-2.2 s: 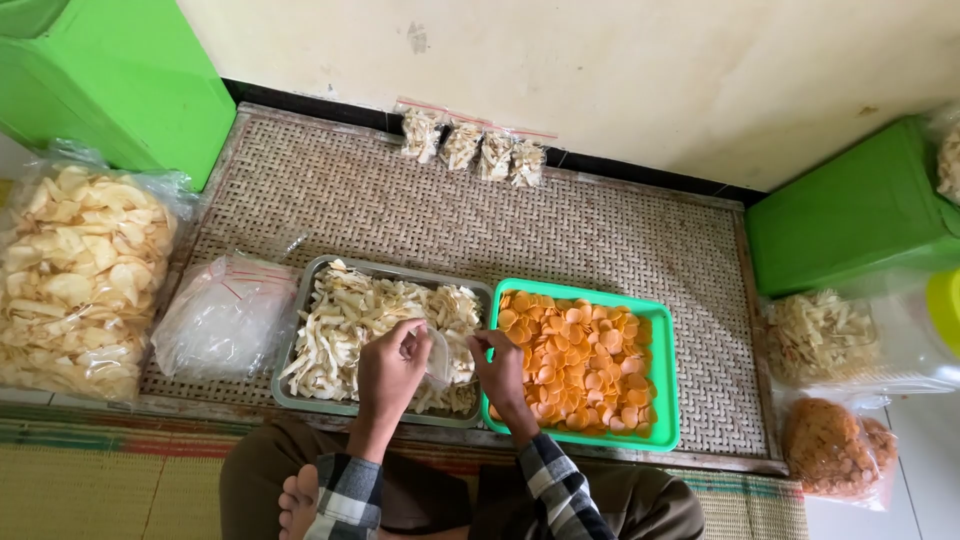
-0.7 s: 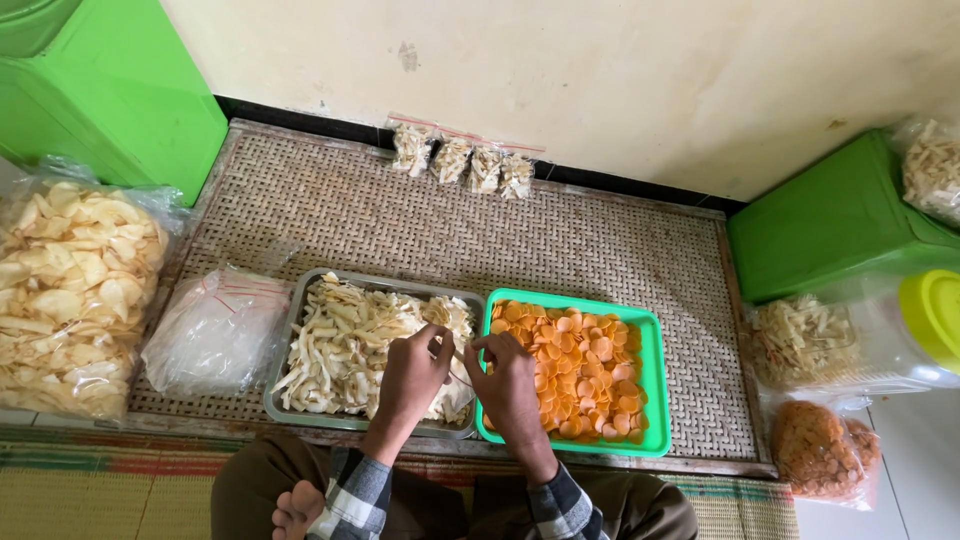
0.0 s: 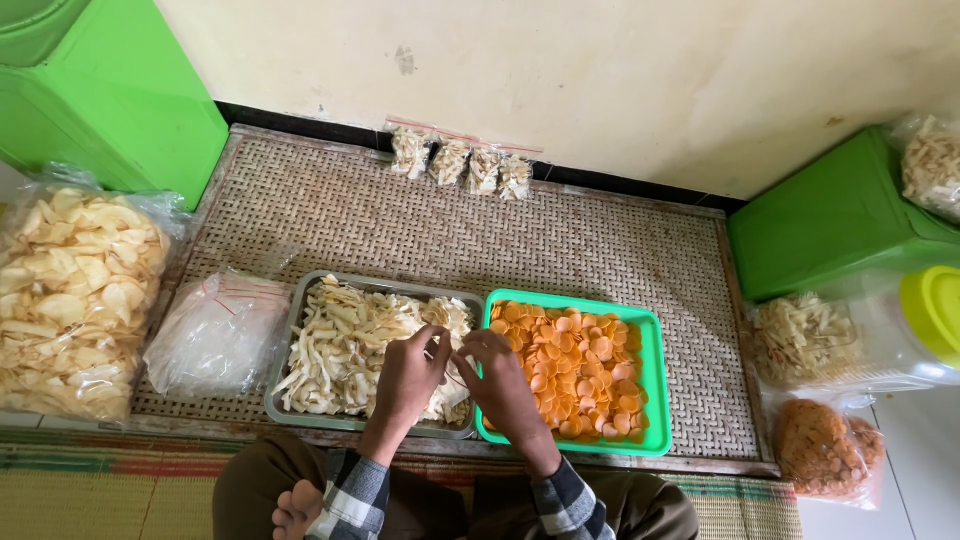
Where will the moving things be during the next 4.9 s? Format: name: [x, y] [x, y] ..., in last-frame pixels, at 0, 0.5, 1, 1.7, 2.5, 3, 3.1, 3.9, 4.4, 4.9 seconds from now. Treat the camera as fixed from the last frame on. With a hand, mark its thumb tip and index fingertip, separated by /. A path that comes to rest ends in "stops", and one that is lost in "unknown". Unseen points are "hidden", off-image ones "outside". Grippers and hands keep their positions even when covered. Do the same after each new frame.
small clear zip bag: [449, 368] [452, 363] [436, 347] [430, 369] [432, 351] [428, 350] [425, 355] [443, 369] [441, 364] [431, 355]
left hand: [445, 339]/[449, 340] [434, 337]/[439, 334] [417, 316]/[421, 313] [414, 343]/[422, 338] [415, 327]/[418, 319] [422, 317]/[426, 315] [419, 327]/[423, 324] [439, 341]/[440, 329] [435, 332]/[435, 322] [419, 330]/[427, 328]
right hand: [449, 357]/[457, 360] [483, 363]/[479, 358] [454, 375]/[465, 349] [462, 364]/[467, 354] [488, 358]/[491, 346] [449, 376]/[446, 363] [449, 373]/[449, 369] [460, 373]/[461, 373] [458, 362]/[459, 361] [490, 352]/[493, 350]

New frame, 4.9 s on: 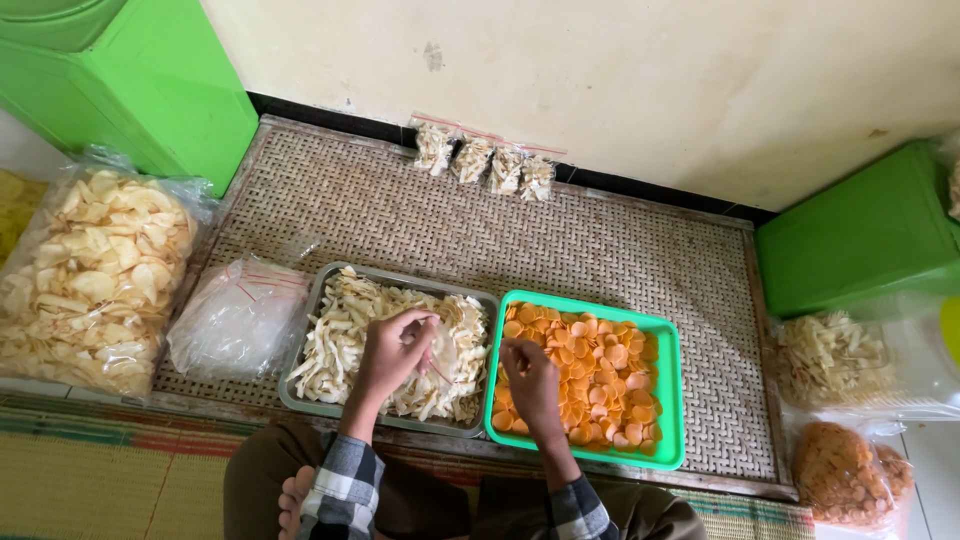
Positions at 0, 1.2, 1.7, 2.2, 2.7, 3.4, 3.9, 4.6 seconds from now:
small clear zip bag: [442, 349] [446, 362] [462, 371] [462, 365] [459, 360] [448, 353] [468, 375] [453, 360]
left hand: [432, 324]/[440, 322] [437, 334]/[444, 329] [461, 338]/[460, 334] [457, 334]/[462, 332] [448, 331]/[453, 330] [435, 334]/[441, 329] [468, 345]/[469, 345] [442, 335]/[449, 329]
right hand: [502, 350]/[504, 348] [478, 347]/[477, 341] [496, 346]/[495, 341] [501, 348]/[495, 336] [461, 383]/[473, 358] [472, 381]/[474, 371] [476, 352]/[481, 344] [489, 343]/[479, 321]

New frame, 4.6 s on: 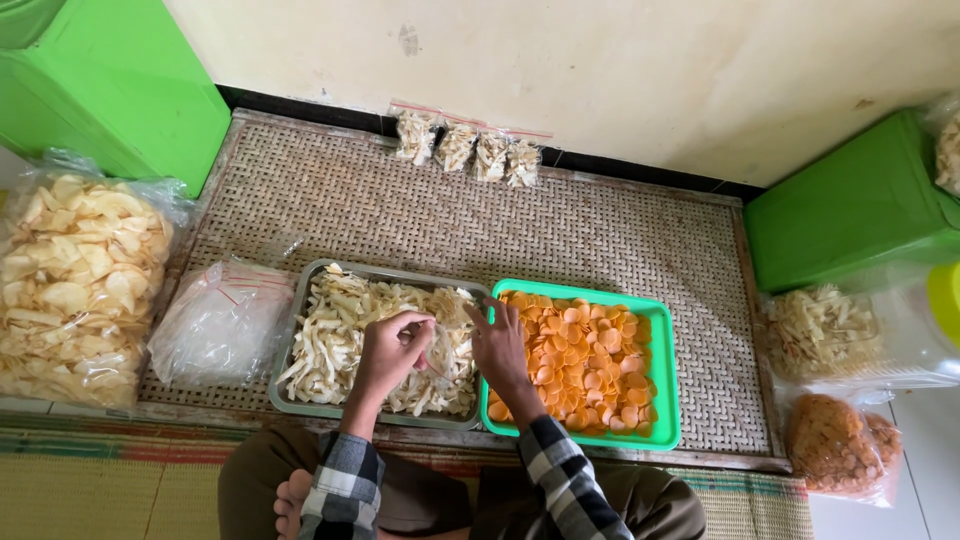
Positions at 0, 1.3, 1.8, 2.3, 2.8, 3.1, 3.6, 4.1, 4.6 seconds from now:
left hand: [427, 328]/[434, 321] [448, 333]/[452, 330] [422, 321]/[428, 314] [426, 325]/[434, 320] [435, 329]/[440, 325] [453, 337]/[455, 331] [444, 330]/[450, 327] [415, 318]/[420, 310] [423, 326]/[429, 320]
right hand: [477, 332]/[466, 311] [448, 360]/[456, 350] [480, 361]/[476, 349] [468, 356]/[469, 352] [487, 356]/[492, 360] [471, 369]/[472, 374] [475, 355]/[477, 350] [473, 372]/[468, 356] [472, 360]/[472, 354]

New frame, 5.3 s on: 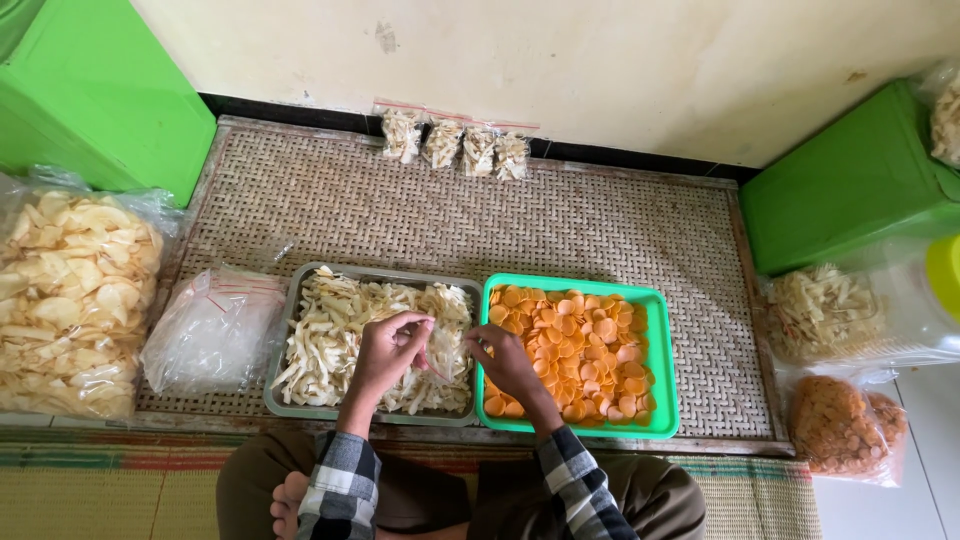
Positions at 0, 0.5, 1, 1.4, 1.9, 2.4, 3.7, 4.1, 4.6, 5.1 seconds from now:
small clear zip bag: [441, 351] [446, 355] [447, 358] [429, 343] [439, 349] [456, 360] [415, 343] [426, 343] [428, 345] [445, 351]
pale snack strip: [462, 343] [477, 327] [442, 333] hidden hidden hidden hidden hidden hidden hidden
left hand: [427, 329]/[434, 323] [432, 330]/[438, 325] [440, 330]/[446, 327] [413, 320]/[421, 315] [426, 326]/[432, 320] [450, 333]/[453, 330] [398, 324]/[403, 314] [410, 322]/[409, 317] [413, 321]/[414, 318] [429, 329]/[431, 324]
right hand: [467, 344]/[463, 339] [497, 314]/[490, 316] [453, 345]/[447, 343] [481, 353]/[479, 329] [474, 344]/[472, 340] [485, 347]/[483, 346] [443, 370]/[451, 347] [452, 359]/[454, 356] [451, 364]/[454, 364] [472, 347]/[476, 337]

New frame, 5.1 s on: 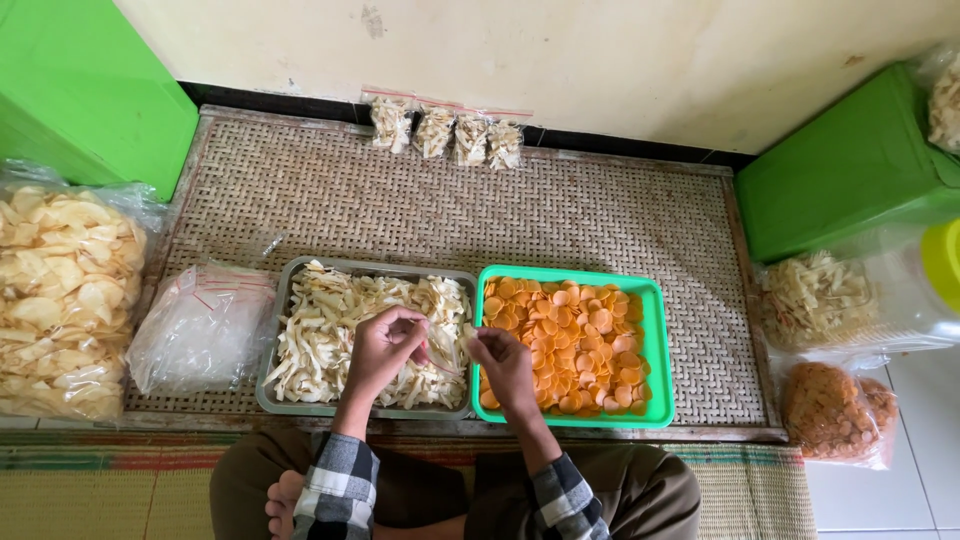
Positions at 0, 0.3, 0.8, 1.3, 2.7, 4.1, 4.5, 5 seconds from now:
small clear zip bag: [441, 349] [447, 351] [448, 352] [439, 337] [447, 337] [460, 346] [462, 346] [457, 339]
left hand: [424, 328]/[427, 323] [436, 329]/[436, 327] [438, 327]/[438, 325] [425, 315]/[430, 310] [447, 311]/[448, 312] [458, 320]/[464, 314] stops
right hand: [468, 345]/[472, 334] [458, 342]/[466, 334] [461, 342]/[464, 341] [506, 345]/[501, 338] [492, 379]/[494, 386] [421, 395]/[426, 364] [408, 372]/[413, 351] [426, 373]/[428, 371]

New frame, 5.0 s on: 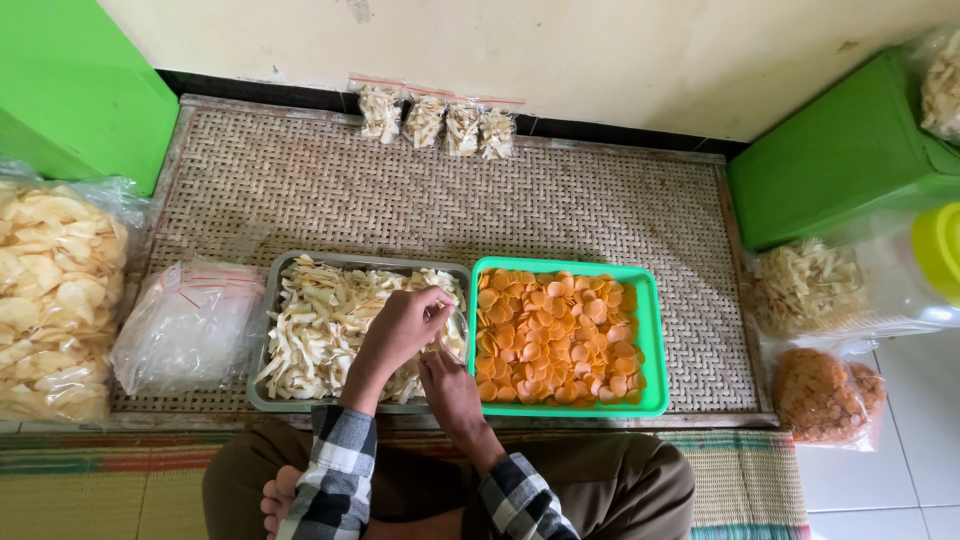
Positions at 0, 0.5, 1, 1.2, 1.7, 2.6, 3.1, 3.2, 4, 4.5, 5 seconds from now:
pale snack strip: hidden hidden hidden hidden hidden [469, 370] [471, 329] [471, 332] hidden hidden hidden
right hand: [420, 365]/[421, 362] [452, 376]/[449, 375] [466, 337]/[469, 340] [464, 334]/[464, 328] [431, 378]/[435, 352] [472, 373]/[466, 371] [479, 330]/[475, 331] [483, 332]/[480, 333] [471, 319]/[466, 318] [482, 314]/[480, 312] [446, 372]/[438, 346]

